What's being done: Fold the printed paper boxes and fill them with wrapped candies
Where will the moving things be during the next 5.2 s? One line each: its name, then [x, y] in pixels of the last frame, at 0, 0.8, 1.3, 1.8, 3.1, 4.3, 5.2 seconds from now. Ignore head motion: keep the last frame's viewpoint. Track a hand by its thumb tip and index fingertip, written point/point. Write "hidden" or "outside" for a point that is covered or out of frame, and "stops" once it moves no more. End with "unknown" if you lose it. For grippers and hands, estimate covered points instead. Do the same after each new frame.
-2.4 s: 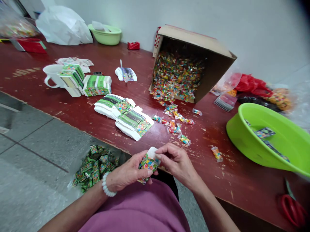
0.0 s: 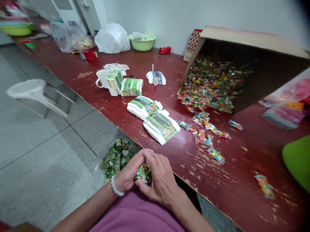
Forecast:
green printed paper box: [143, 172] [123, 154] [115, 152] hidden hidden hidden hidden
green printed paper box: [168, 133] [168, 133] [169, 132] [170, 134] [163, 164] [167, 175] [165, 172]
left hand: [150, 155]/[153, 152] [128, 147]/[126, 144] [123, 149]/[119, 142] unknown
right hand: [140, 181]/[144, 154] [154, 144]/[161, 129] [163, 136]/[175, 123] [182, 132]/[181, 127] [175, 160]/[169, 161] [175, 158]/[176, 162] [175, 162]/[174, 166]

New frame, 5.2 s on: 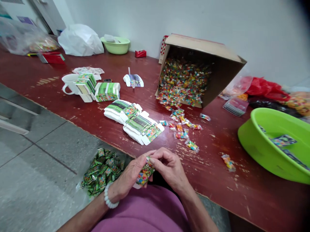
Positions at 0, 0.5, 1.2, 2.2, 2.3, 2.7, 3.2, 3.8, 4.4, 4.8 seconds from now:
green printed paper box: [144, 173] [145, 177] [128, 172] [138, 170] [138, 170] [139, 172] [137, 173] [137, 174] [128, 170] hidden
wrapped green and yellow candy: [192, 146] [182, 151] [160, 160] hidden hidden hidden hidden hidden hidden hidden
left hand: [147, 156]/[156, 153] [148, 164]/[153, 162] [134, 176]/[138, 171] [143, 152]/[149, 155] [143, 152]/[148, 151] [144, 154]/[147, 149] [142, 153]/[148, 150] [143, 156]/[152, 154] [131, 151]/[137, 149] [98, 154]/[102, 152]
right hand: [151, 160]/[152, 164] [181, 148]/[180, 142] [165, 159]/[162, 159] [149, 165]/[150, 163] [149, 164]/[147, 164] [147, 163]/[147, 158] [147, 164]/[146, 166] [143, 166]/[142, 166] [126, 180]/[125, 156] [147, 137]/[152, 123]

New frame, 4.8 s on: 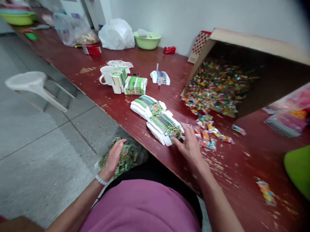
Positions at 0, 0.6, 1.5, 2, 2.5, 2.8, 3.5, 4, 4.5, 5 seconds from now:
green printed paper box: [175, 133] [173, 141] [168, 166] [167, 170] [167, 181] [170, 173] [171, 179] [171, 179] [171, 178] [169, 173]
left hand: [125, 143]/[126, 141] [140, 138]/[142, 132] [161, 168]/[165, 162] [161, 170]/[159, 166] [173, 207]/[180, 199] [185, 211]/[177, 197] [190, 202]/[184, 190] [188, 202]/[181, 197] [183, 204]/[182, 186] [182, 181]/[177, 188]
right hand: [172, 137]/[179, 124] [176, 139]/[182, 135] [171, 174]/[176, 158] [172, 172]/[181, 156] [179, 167]/[174, 158] [175, 173]/[180, 150] [177, 181]/[181, 183] [173, 187]/[176, 187] [177, 187]/[174, 189] [180, 172]/[173, 164]

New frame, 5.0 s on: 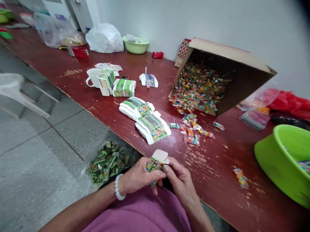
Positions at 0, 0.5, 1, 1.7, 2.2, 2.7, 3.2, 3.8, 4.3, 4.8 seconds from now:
green printed paper box: [155, 169] [161, 168] [160, 171] [154, 182] [154, 184] [154, 185] [153, 184] [153, 183] [153, 185] [154, 187]
left hand: [166, 175]/[162, 182] [162, 168]/[158, 155] [160, 168]/[160, 154] [160, 166]/[160, 160] [161, 169]/[160, 167] [161, 172]/[160, 173] [159, 170]/[160, 171] [163, 170]/[159, 167] [162, 174]/[159, 168] [162, 170]/[162, 170]
right hand: [164, 166]/[159, 160] [170, 161]/[166, 158] [168, 163]/[167, 156] [163, 167]/[168, 153] [164, 169]/[163, 169] [163, 174]/[161, 176] [164, 171]/[160, 174] [161, 175]/[159, 172] [159, 173]/[159, 172] [163, 171]/[162, 173]

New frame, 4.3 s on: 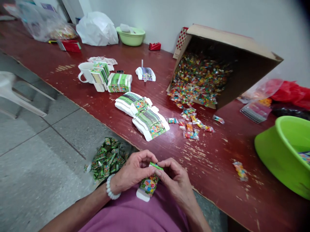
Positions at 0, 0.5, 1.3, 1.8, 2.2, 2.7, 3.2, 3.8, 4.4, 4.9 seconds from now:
green printed paper box: [150, 182] [151, 184] [151, 183] [155, 174] [154, 172] [156, 172] [156, 173] [154, 174] [151, 179] [144, 179]
left hand: [160, 171]/[156, 165] [159, 167]/[159, 167] [159, 167]/[158, 167] [164, 171]/[164, 158] [162, 167]/[165, 156] [161, 170]/[166, 157] [158, 173]/[166, 154] [156, 175]/[162, 152] [158, 172]/[161, 154] [150, 168]/[152, 163]
right hand: [156, 170]/[157, 168] [161, 168]/[159, 170] [161, 168]/[161, 169] [166, 162]/[164, 161] [164, 163]/[161, 157] [163, 160]/[164, 161] [161, 159]/[163, 162] [160, 161]/[161, 165] [158, 163]/[157, 167] [182, 148]/[179, 145]

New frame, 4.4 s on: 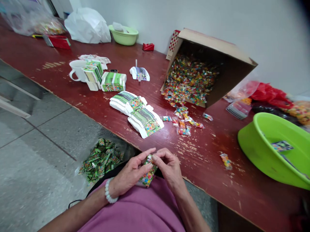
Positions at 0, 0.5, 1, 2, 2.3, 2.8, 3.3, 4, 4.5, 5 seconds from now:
green printed paper box: [148, 172] [141, 173] [118, 179] [155, 162] [158, 161] [150, 158] [149, 158] [149, 159] [135, 156] hidden
wrapped blue and orange candy: [187, 131] [187, 131] [183, 135] [171, 147] [166, 147] hidden hidden hidden hidden hidden
left hand: [154, 165]/[156, 149] [147, 162]/[148, 158] [121, 181]/[126, 175] [163, 161]/[164, 151] [166, 163]/[166, 156] [153, 141]/[158, 150] [156, 144]/[158, 141] [154, 143]/[161, 145] [139, 141]/[144, 140] [104, 137]/[105, 133]
right hand: [153, 157]/[153, 161] [175, 143]/[173, 140] [187, 129]/[189, 128] [176, 143]/[176, 147] [171, 144]/[171, 147] [163, 154]/[163, 151] [157, 152]/[157, 146] [155, 149]/[155, 153] [143, 167]/[151, 144] [163, 133]/[164, 127]

